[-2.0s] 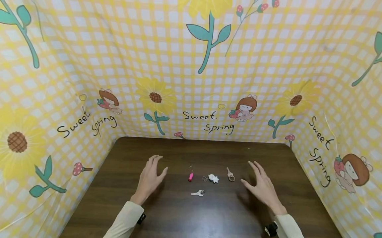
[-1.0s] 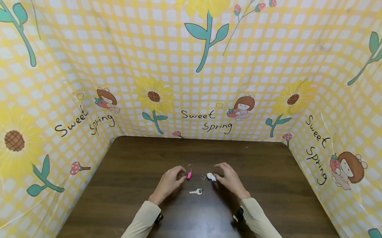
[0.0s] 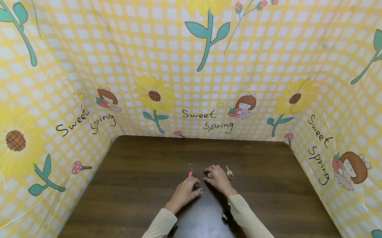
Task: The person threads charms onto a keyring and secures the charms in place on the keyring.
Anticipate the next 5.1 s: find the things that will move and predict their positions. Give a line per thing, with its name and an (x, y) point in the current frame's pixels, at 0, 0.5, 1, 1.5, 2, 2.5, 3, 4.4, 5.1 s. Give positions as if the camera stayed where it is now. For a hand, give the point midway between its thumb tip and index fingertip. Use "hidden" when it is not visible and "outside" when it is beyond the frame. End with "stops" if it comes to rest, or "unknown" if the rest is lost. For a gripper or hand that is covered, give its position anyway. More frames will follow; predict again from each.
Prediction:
silver key: (199, 190) (199, 190) (199, 190) (200, 191) (199, 189) (200, 181) (200, 175) (200, 166) (201, 166)
left hand: (194, 187) (194, 189) (194, 189) (193, 189) (196, 188) (195, 180) (196, 169) (195, 159) (194, 158)
right hand: (198, 174) (197, 174) (197, 176) (199, 174) (201, 170) (202, 165) (199, 163) stops

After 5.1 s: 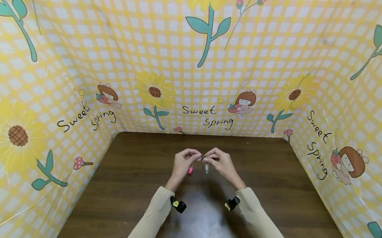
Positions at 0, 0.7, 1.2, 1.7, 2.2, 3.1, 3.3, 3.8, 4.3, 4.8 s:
left hand: (194, 153) (195, 153) (195, 154) (197, 155) (197, 155) (196, 154) (195, 154) (197, 156) (197, 157) (199, 159)

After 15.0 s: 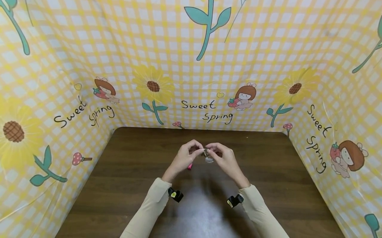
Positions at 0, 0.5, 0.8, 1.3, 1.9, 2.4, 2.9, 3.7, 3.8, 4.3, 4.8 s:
white cartoon charm with ring: (209, 159) (207, 161) (207, 162) (204, 163) (202, 167) (207, 168) (219, 167) (243, 169) (245, 170) (254, 174) (254, 175)
silver key: (205, 153) (206, 154) (206, 153) (206, 153) (203, 156) (209, 157) (221, 157) (247, 159) (251, 160) (264, 169) (269, 176)
left hand: (197, 149) (199, 151) (198, 151) (197, 151) (199, 153) (204, 154) (193, 151) (188, 152) (188, 152) (188, 153) (187, 155)
right hand: (201, 149) (202, 150) (203, 149) (201, 150) (200, 154) (203, 155) (214, 153) (242, 155) (245, 156) (260, 165) (263, 173)

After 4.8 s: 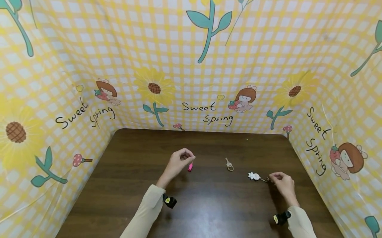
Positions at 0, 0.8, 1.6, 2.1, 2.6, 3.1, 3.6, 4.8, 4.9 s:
right hand: (263, 175) (264, 172) (241, 159) (226, 160) (223, 163) (223, 167) stops

